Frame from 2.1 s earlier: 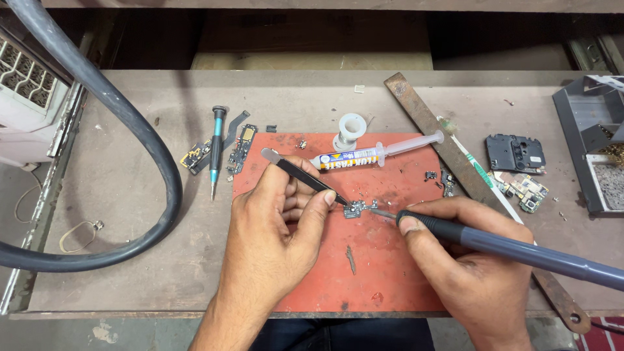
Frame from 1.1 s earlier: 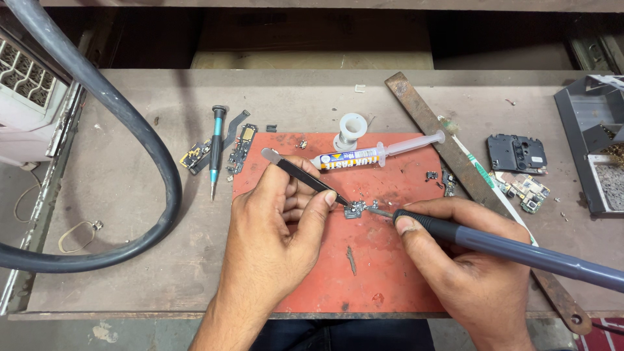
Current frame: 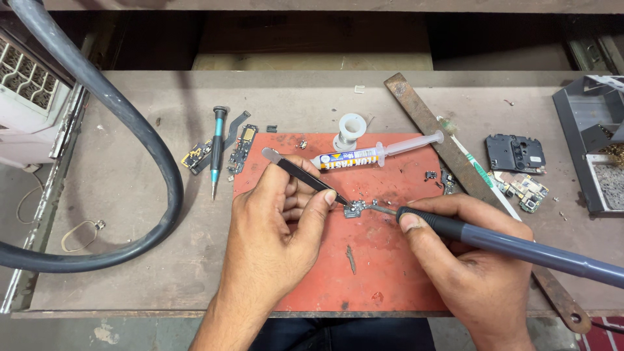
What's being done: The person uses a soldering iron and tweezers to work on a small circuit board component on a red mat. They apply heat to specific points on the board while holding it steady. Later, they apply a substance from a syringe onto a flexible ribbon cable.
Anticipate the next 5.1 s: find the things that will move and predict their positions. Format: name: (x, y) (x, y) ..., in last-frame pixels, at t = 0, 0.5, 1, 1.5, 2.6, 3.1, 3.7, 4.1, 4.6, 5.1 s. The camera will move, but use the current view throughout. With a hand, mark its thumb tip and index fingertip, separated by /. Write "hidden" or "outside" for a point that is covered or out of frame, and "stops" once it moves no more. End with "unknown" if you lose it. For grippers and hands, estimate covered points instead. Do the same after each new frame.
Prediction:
black metal tweezers: (304, 176) (315, 178) (327, 191) (326, 188) (290, 165) (292, 178) (310, 194) (310, 189) stops
left hand: (327, 194)/(316, 180) (336, 197)/(325, 184) (342, 203)/(337, 190) (345, 202)/(337, 186) (307, 178)/(298, 161) (310, 190)/(303, 172) (332, 208)/(322, 197) (330, 203)/(321, 190) stops

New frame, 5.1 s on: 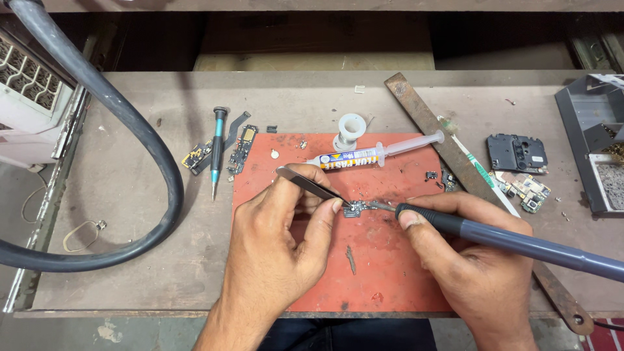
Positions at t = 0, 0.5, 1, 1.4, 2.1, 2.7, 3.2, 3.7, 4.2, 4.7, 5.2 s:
blue-grey soldering iron with black grip: (496, 238) (490, 240) (490, 240) (488, 243) (488, 243) (488, 243) (487, 246) (487, 244) stops
right hand: (409, 216)/(412, 208) (403, 219)/(404, 208) (403, 221)/(404, 207) (402, 223)/(405, 206) (402, 223)/(405, 205) (401, 225)/(404, 204) (398, 229)/(403, 205) (400, 224)/(405, 203) stops

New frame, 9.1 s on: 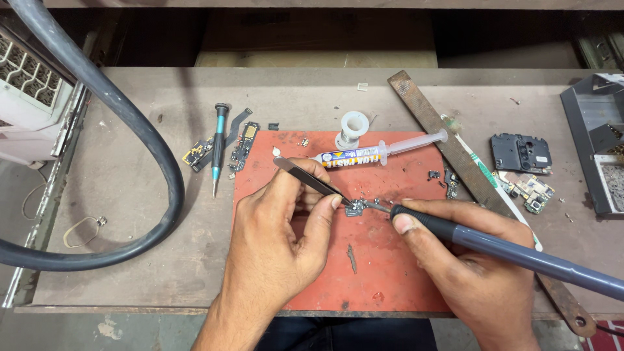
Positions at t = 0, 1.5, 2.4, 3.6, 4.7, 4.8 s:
right hand: (405, 222)/(408, 204) (404, 213)/(406, 203) (418, 225)/(417, 210) stops

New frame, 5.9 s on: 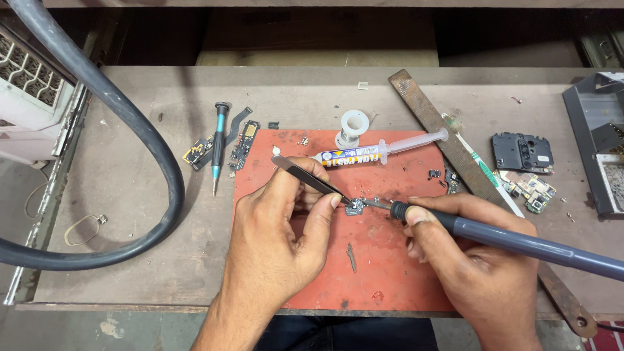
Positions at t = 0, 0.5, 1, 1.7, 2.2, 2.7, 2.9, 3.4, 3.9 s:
right hand: (417, 216)/(412, 208) (412, 226)/(411, 203) (415, 220)/(413, 207) (416, 221)/(413, 204) (424, 226)/(418, 212) (412, 229)/(410, 215) (411, 227)/(409, 215) (411, 228)/(409, 217) (416, 224)/(414, 213)

